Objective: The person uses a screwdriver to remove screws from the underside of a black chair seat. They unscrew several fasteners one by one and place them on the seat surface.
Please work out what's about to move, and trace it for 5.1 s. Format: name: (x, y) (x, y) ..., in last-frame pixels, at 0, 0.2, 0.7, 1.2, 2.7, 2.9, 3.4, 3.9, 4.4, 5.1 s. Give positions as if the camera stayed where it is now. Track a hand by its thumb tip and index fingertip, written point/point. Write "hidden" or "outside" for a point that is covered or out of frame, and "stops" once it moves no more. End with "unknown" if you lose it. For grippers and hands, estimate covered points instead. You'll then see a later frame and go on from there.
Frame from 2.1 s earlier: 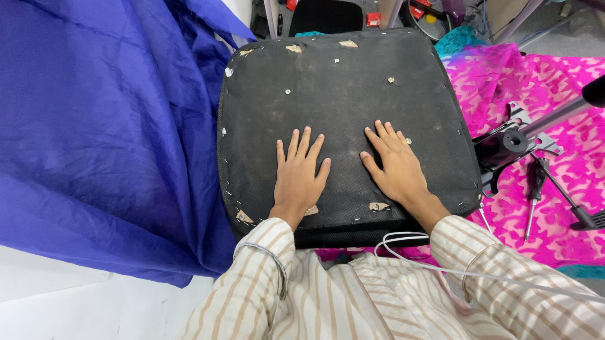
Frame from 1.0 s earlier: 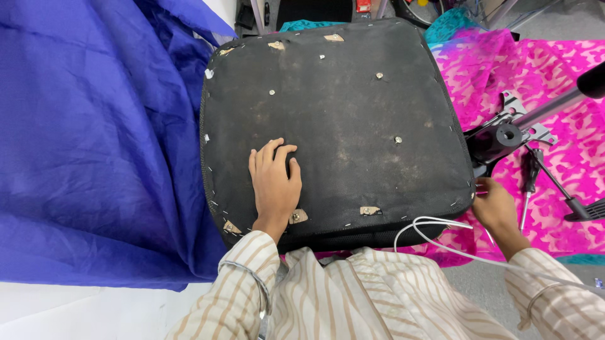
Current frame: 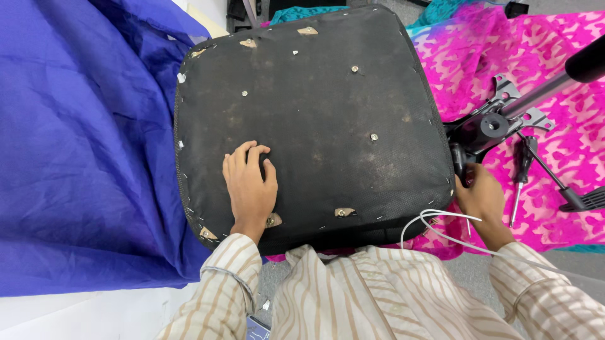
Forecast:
black-handled screwdriver: (465, 179) (474, 155) (449, 108) (370, 97) (421, 90) (419, 89) (410, 91) (399, 94) (384, 94) (408, 85)
left hand: (267, 161)/(266, 151) (266, 161)/(265, 151) (268, 163)/(266, 153) (264, 163)/(256, 140) (374, 139)/(372, 134) (374, 141)/(372, 134) (375, 140)/(372, 134) (379, 138)/(374, 133) (374, 136)/(374, 130) (440, 94)/(431, 46)
right hand: (449, 175)/(465, 168) (461, 164)/(480, 156) (435, 114)/(460, 101) (379, 86)/(393, 68) (429, 81)/(459, 41) (425, 84)/(453, 45) (412, 88)/(437, 48) (388, 101)/(420, 69) (381, 110)/(389, 70) (379, 98)/(390, 71)

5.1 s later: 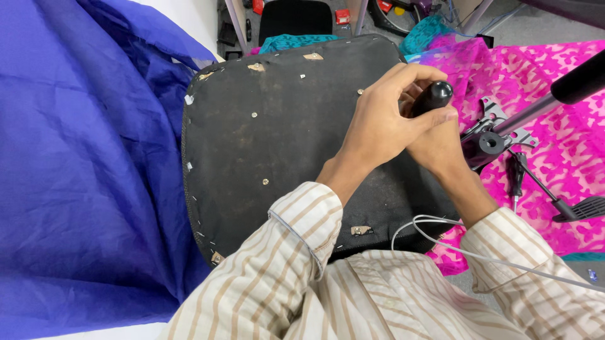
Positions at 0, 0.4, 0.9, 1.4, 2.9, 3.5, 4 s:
black-handled screwdriver: (421, 106) (414, 110) (412, 109) (420, 96) (405, 103) (428, 97) (426, 100)
left hand: (452, 113)/(442, 71) (421, 86)/(440, 58) (430, 86)/(430, 63) (435, 93)/(433, 66) (429, 109)/(418, 62) (453, 101)/(439, 67) (446, 102)/(441, 60)
right hand: (389, 117)/(399, 93) (404, 121)/(405, 98) (407, 122)/(398, 104) (401, 127)/(398, 107) (402, 134)/(396, 121) (405, 122)/(409, 109) (411, 125)/(413, 104)

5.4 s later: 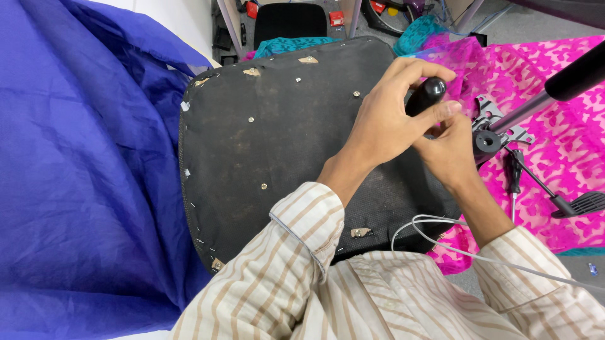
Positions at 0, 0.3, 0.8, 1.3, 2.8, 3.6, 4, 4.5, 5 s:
black-handled screwdriver: (418, 104) (418, 100) (421, 102) (423, 96) (420, 95) (419, 99) (420, 97) (420, 94) (414, 91)
left hand: (449, 103)/(444, 76) (431, 87)/(428, 54) (436, 96)/(436, 51) (437, 84)/(440, 52) (436, 85)/(439, 50) (432, 90)/(438, 52) (435, 88)/(437, 54) (435, 85)/(438, 48) (427, 81)/(431, 45)
right hand: (405, 124)/(407, 111) (414, 124)/(408, 105) (405, 127)/(405, 105) (410, 126)/(407, 100) (407, 126)/(404, 96) (406, 127)/(403, 104) (408, 127)/(406, 102) (407, 124)/(406, 98) (400, 118)/(399, 96)

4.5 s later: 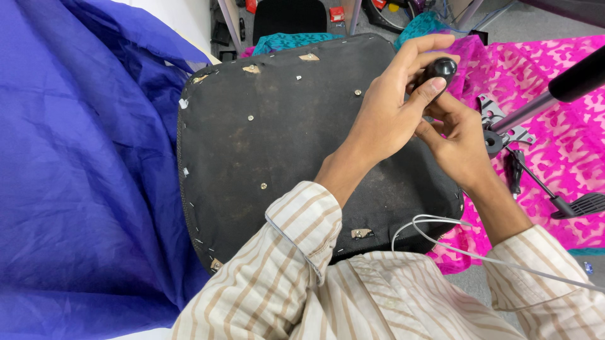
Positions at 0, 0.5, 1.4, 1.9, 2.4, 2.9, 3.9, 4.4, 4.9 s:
black-handled screwdriver: (424, 92) (418, 88) (411, 106) (407, 108) (416, 112) (431, 123) (418, 112) (430, 102) (406, 82)
silver screw: hidden hidden (378, 149) (375, 147) (369, 150) (377, 150) (377, 151) (325, 133) (320, 137)
left hand: (441, 82)/(444, 45) (433, 79)/(437, 41) (380, 161)/(375, 136) (380, 155)/(372, 144) (369, 153)/(367, 146) (373, 146)/(366, 152) (373, 155)/(377, 138) (329, 140)/(320, 133) (325, 142)/(317, 135)
right hand: (410, 122)/(410, 95) (403, 116)/(402, 93) (408, 118)/(410, 91) (405, 120)/(408, 96) (408, 123)/(418, 105) (427, 123)/(452, 115) (412, 115)/(437, 108) (423, 102)/(452, 93) (398, 85)/(413, 59)

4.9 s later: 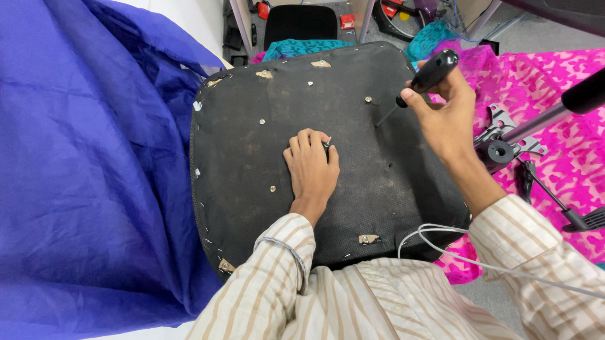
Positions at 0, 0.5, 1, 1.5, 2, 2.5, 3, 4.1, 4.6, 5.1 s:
black-handled screwdriver: (414, 90) (408, 50) (400, 48) (391, 51) (393, 53) (377, 47) (388, 49) (374, 55) (377, 53) (384, 55)
silver screw: (368, 99) (368, 99) (368, 94) (367, 89) (367, 91) (366, 87) hidden (366, 87) stops
left hand: (333, 148)/(325, 141) (356, 121)/(350, 103) (373, 101)/(367, 96) (371, 97)/(367, 93) (375, 95)/(369, 90) (369, 93)/(368, 92) (374, 92)/(371, 91) (372, 93)/(368, 88) (372, 94)/(369, 92) (376, 93)/(369, 93)
right hand: (406, 92)/(421, 67) (407, 50)/(430, 10) (397, 47)/(413, 13) (385, 51)/(405, 26) (374, 49)/(390, 48) (379, 44)/(378, 18) (370, 30)/(386, 18) (371, 37)/(377, 18) (386, 25)/(372, 19) (379, 29)/(391, 12)

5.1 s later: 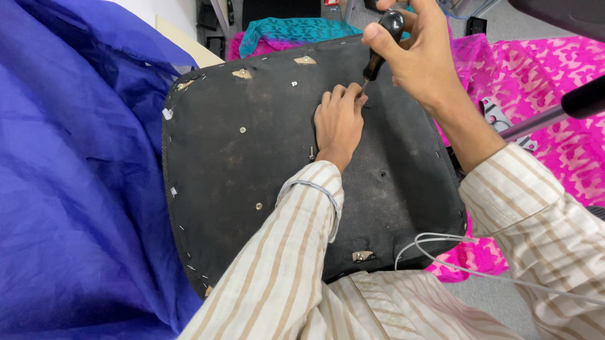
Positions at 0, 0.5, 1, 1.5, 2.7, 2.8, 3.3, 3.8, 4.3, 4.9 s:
black-handled screwdriver: (375, 61) (371, 63) (377, 69) (380, 67) (375, 66) (376, 67) (377, 66) (383, 72) (374, 67) (384, 61)
left hand: (365, 96)/(358, 96) (358, 99)/(360, 93) (370, 98)/(359, 97) (366, 100)/(366, 93) (371, 110)/(360, 102) (374, 106)/(354, 95) (364, 102)/(360, 103) (374, 104)/(358, 100) (367, 100)/(362, 101) (366, 117)/(351, 82)
right hand: (370, 31)/(384, 9) (381, 24)/(367, 26) (365, 37)/(389, 26) (383, 33)/(390, 25) (379, 25)/(373, 27) (373, 34)/(384, 31) (388, 29)/(375, 15) (375, 39)/(403, 27) (381, 34)/(378, 29) (381, 42)/(392, 18)

